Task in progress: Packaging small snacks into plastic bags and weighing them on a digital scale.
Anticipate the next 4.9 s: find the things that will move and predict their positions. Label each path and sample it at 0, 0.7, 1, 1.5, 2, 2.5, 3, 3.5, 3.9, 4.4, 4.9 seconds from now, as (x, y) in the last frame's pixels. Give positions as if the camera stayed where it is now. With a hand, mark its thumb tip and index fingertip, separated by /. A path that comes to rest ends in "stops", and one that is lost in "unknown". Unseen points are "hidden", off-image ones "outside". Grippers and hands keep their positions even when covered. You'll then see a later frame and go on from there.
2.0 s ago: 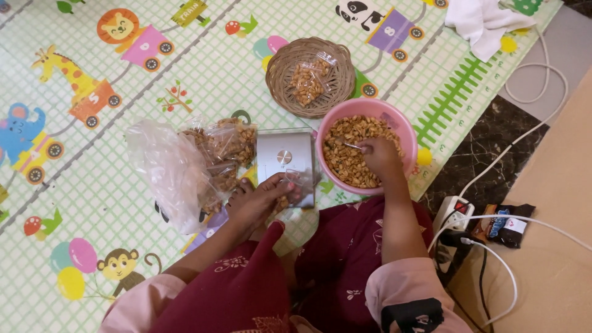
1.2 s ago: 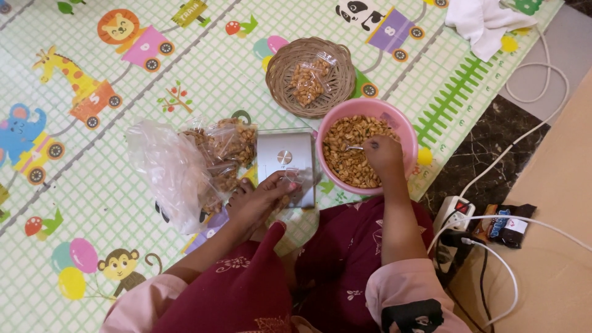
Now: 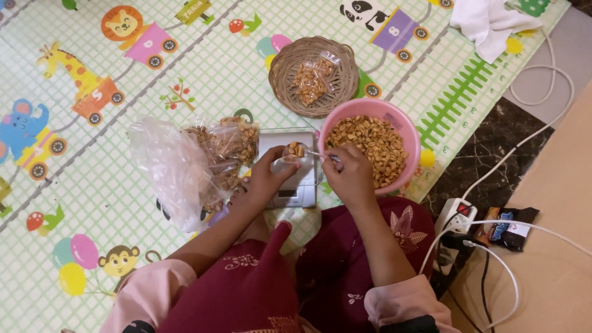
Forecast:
metal spoon: (314, 154) (320, 146) (355, 135) (393, 134) (391, 135) (389, 136) (390, 143) (378, 152) (363, 146) (365, 145) (341, 144)
left hand: (300, 168)/(286, 150) (296, 166)/(284, 145) (279, 166)/(265, 148) (272, 182)/(245, 161) (276, 186)/(258, 162) (270, 178)/(246, 162) (259, 174)/(242, 161) (276, 185)/(260, 153) (276, 182)/(255, 148) (286, 172)/(263, 138) (295, 173)/(276, 140)
right hand: (326, 159)/(325, 154) (332, 153)/(332, 148) (364, 143)/(364, 137) (403, 143)/(405, 139) (400, 145)/(403, 139) (400, 144)/(401, 140) (400, 143)/(403, 138) (388, 140)/(389, 145) (371, 142)/(371, 144) (386, 138)/(383, 140) (365, 134)/(357, 140)

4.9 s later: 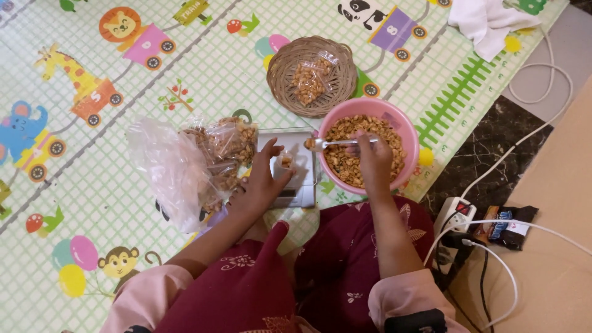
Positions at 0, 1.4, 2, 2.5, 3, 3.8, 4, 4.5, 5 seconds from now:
metal spoon: (339, 142) (390, 133) (389, 138) (379, 144) (374, 144) (383, 136) (378, 137) (323, 143) (316, 138)
small clear plastic snack bag: (283, 164) (281, 155) (281, 155) (281, 155) (281, 155) (282, 155) (281, 156) (283, 154) (287, 151)
left hand: (293, 172)/(274, 139) (269, 190)/(235, 166) (267, 194)/(236, 169) (271, 189)/(235, 162) (271, 189)/(238, 162) (275, 174)/(250, 149) (278, 170)/(248, 143) (291, 161)/(264, 127) (293, 157)/(267, 122)
right hand: (362, 132)/(354, 138) (412, 133)/(404, 133) (404, 136)/(397, 143) (390, 134)/(382, 147) (386, 138)/(376, 141) (410, 132)/(395, 132) (404, 127)/(388, 131) (354, 133)/(336, 138) (328, 145)/(321, 139)

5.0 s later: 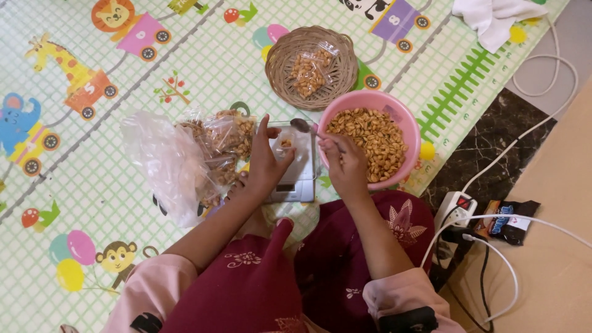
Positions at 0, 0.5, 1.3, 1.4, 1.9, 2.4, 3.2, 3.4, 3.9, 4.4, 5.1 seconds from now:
metal spoon: (316, 133) (395, 119) (402, 121) (401, 121) (379, 135) (369, 138) (371, 136) (373, 132) (372, 132) (327, 137) (358, 117)
left hand: (293, 152)/(266, 116) (272, 166)/(246, 144) (265, 187)/(231, 159) (265, 186)/(230, 159) (266, 186)/(231, 158) (265, 185)/(230, 158) (272, 181)/(237, 152) (271, 170)/(245, 146) (277, 167)/(248, 134) (294, 154)/(261, 114) (287, 165)/(256, 128)
right hand: (329, 140)/(322, 134) (411, 118)/(400, 117) (426, 120)/(412, 118) (426, 120)/(412, 118) (394, 130)/(384, 133) (387, 134)/(377, 134) (392, 129)/(380, 131) (396, 125)/(383, 127) (395, 125)/(382, 127) (352, 130)/(338, 132) (379, 120)/(366, 118)

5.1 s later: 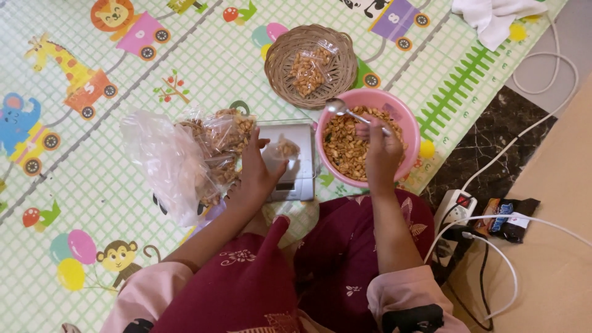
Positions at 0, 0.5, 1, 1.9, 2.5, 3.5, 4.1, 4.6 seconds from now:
metal spoon: (357, 117) (394, 117) (396, 116) (375, 136) (397, 149) (407, 149) stops
small clear plastic snack bag: (282, 150) (280, 155) (279, 155) (279, 155) (278, 154) (321, 168) (318, 167) (315, 167)
left hand: (287, 165)/(256, 129) (277, 176)/(249, 149) (272, 182)/(237, 155) (274, 174)/(251, 153) (270, 163)/(267, 156) (313, 169)/(314, 160) (313, 162)/(311, 155) (311, 160)/(309, 156)
right hand: (378, 120)/(365, 118) (421, 126)/(412, 123) (425, 124)/(415, 122) (382, 135)/(377, 133) (419, 143)/(437, 137) (317, 164)/(318, 154) (320, 160)/(323, 150) (315, 162)/(319, 151)

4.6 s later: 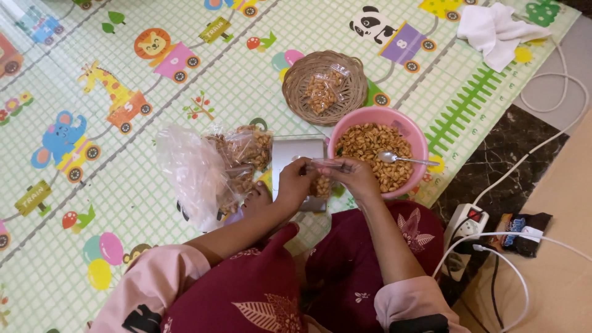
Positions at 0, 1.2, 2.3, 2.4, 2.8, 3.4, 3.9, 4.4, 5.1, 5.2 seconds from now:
small clear plastic snack bag: (322, 179) (320, 178) (321, 178) (321, 178) (322, 178) (322, 177) (322, 180) (323, 173) (336, 161) (336, 161)
left hand: (318, 172)/(316, 168) (318, 165)/(320, 162) (316, 165)/(319, 164) (317, 165)/(320, 164) (317, 167)/(321, 170) (316, 165)/(319, 166) (319, 169)/(321, 170) (316, 159)/(320, 159) (337, 178)/(329, 166) (336, 180)/(330, 167)
right hand: (321, 173)/(326, 164) (326, 165)/(327, 164) (325, 166)/(324, 163) (326, 166)/(325, 163) (325, 167)/(323, 163) (325, 168)/(326, 165) (323, 170)/(331, 173) (330, 176)/(331, 170) (333, 175)/(336, 165) (335, 173)/(337, 164)

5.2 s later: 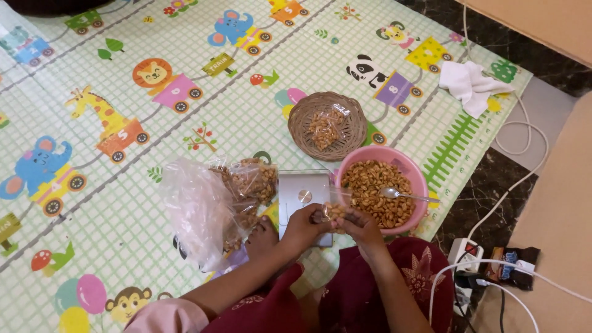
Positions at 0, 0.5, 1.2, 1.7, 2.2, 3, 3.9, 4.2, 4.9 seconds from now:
small clear plastic snack bag: (337, 207) (337, 208) (343, 214) (348, 220) (353, 224) (343, 207) (340, 189) (335, 136) (326, 137)
left hand: (339, 227)/(330, 213) (329, 226)/(329, 209) (337, 231)/(335, 220) (341, 231)/(339, 219) (344, 234)/(339, 229) (329, 222)/(330, 207) (324, 212)/(315, 207) (321, 216)/(318, 212) (254, 196)/(252, 189)
right hand: (335, 219)/(336, 210) (341, 222)/(340, 204) (340, 222)/(337, 207) (348, 215)/(347, 216) (347, 215)/(347, 204) (338, 229)/(338, 216) (336, 200)/(342, 194) (353, 144)/(354, 143) (403, 182)/(410, 174)

